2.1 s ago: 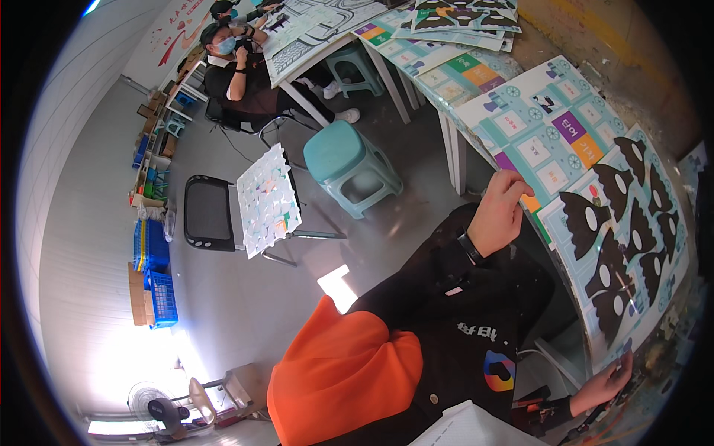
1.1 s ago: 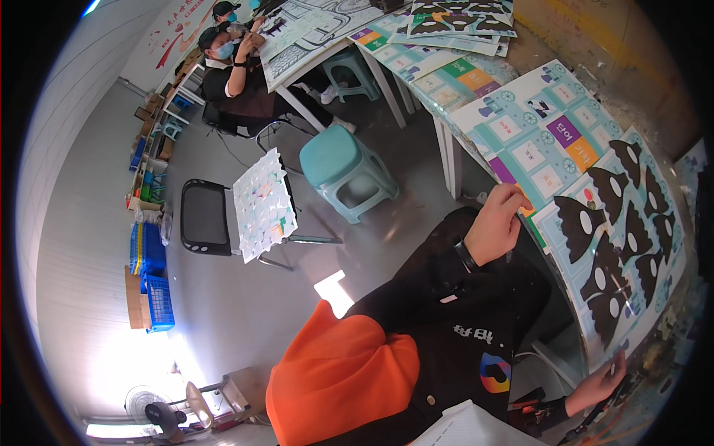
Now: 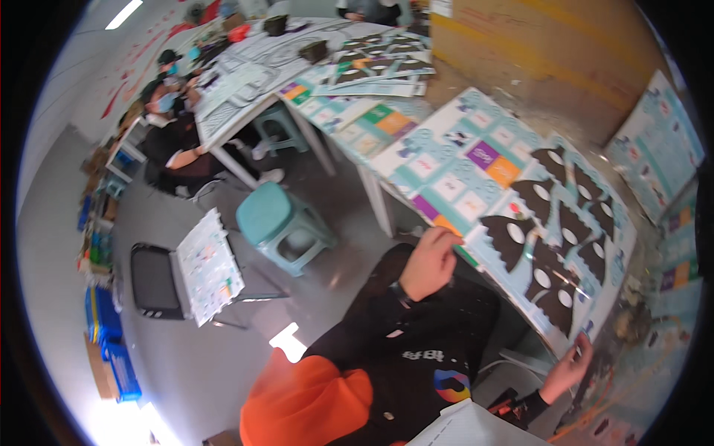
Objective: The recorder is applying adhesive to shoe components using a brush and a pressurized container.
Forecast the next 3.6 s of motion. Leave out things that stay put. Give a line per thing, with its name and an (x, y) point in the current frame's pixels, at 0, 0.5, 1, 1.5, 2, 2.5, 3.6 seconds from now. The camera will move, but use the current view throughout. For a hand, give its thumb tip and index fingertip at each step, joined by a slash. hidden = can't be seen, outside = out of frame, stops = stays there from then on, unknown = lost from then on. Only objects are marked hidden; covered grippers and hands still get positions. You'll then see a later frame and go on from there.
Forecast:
left hand: (448, 255)/(460, 241) (481, 252)/(518, 276) (424, 237)/(427, 197) (508, 231)/(504, 158) (501, 301)/(520, 272) (515, 325)/(527, 306) (516, 337)/(529, 321)
right hand: (575, 349)/(582, 337) (492, 331)/(499, 302) (507, 258)/(519, 231) (497, 345)/(576, 276) (596, 324)/(568, 249) (567, 350)/(600, 321) (598, 366)/(606, 366)

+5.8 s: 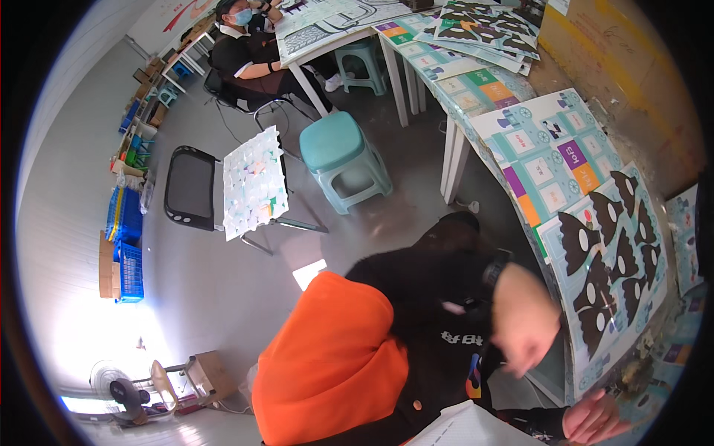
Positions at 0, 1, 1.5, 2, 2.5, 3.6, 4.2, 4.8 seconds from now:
left hand: (526, 369)/(517, 358) (541, 320)/(537, 313) (540, 238)/(546, 238) (586, 270)/(616, 256) (555, 103)/(575, 65) (509, 304)/(534, 299) (559, 347)/(616, 309) (559, 316)/(581, 300)
right hand: (618, 418)/(603, 428) (602, 390)/(600, 384) (630, 367)/(649, 380) (619, 415)/(627, 431) unknown

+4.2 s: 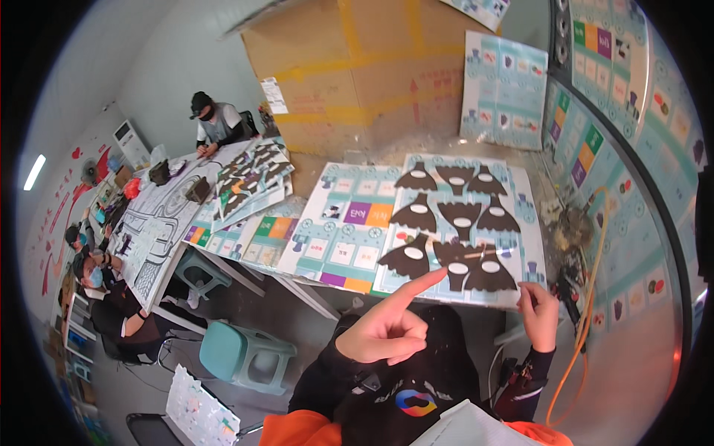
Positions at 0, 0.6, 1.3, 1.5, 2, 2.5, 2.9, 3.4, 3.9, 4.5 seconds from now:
black and red adhesive spray gun: (570, 284) (570, 284) (570, 284) (570, 284) (570, 284) (570, 284) (570, 284) (570, 284) (578, 276) (540, 246)
left hand: (421, 346)/(437, 276) (435, 313)/(436, 288) (452, 330)/(453, 317) (449, 331)/(450, 317) (446, 332)/(447, 319) (435, 327)/(438, 315) (395, 301)/(400, 294) (277, 283)/(286, 256) (327, 295)/(286, 279) (457, 287)/(465, 275)
right hand: (525, 291)/(523, 288) (557, 272)/(561, 259) (558, 283)/(579, 268) (560, 283)/(582, 268) (563, 280)/(583, 269) (563, 281)/(582, 271) (563, 281)/(579, 271) (571, 285)/(585, 272) (579, 293)/(584, 277) (543, 265)/(535, 257)

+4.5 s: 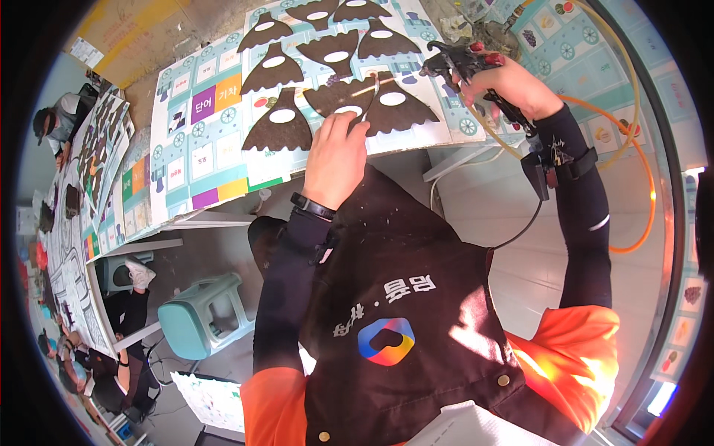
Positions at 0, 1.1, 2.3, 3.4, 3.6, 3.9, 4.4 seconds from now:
black and red adhesive spray gun: (466, 65) (413, 58) (417, 64) (418, 71) (415, 77) (406, 63) (346, 82)
left hand: (361, 142)/(366, 124) (369, 143)/(374, 129) (367, 144)/(374, 129) (365, 143)/(374, 128) (364, 142)/(374, 129) (339, 144)/(346, 124) (310, 129)/(318, 111)
right hand: (476, 90)/(459, 82) (437, 89)/(436, 89) (449, 94)/(456, 100) (450, 99)/(449, 100) (447, 106)/(448, 107) (438, 97)/(430, 92) (392, 108)/(389, 107)

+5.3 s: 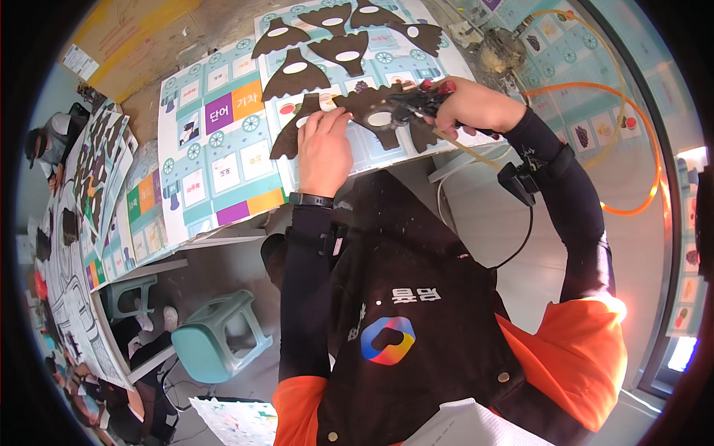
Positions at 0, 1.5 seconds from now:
black and red adhesive spray gun: (422, 101) (343, 83)
left hand: (339, 137)/(347, 116) (303, 169)/(306, 153)
right hand: (446, 126)/(441, 122) (366, 104)/(358, 104)

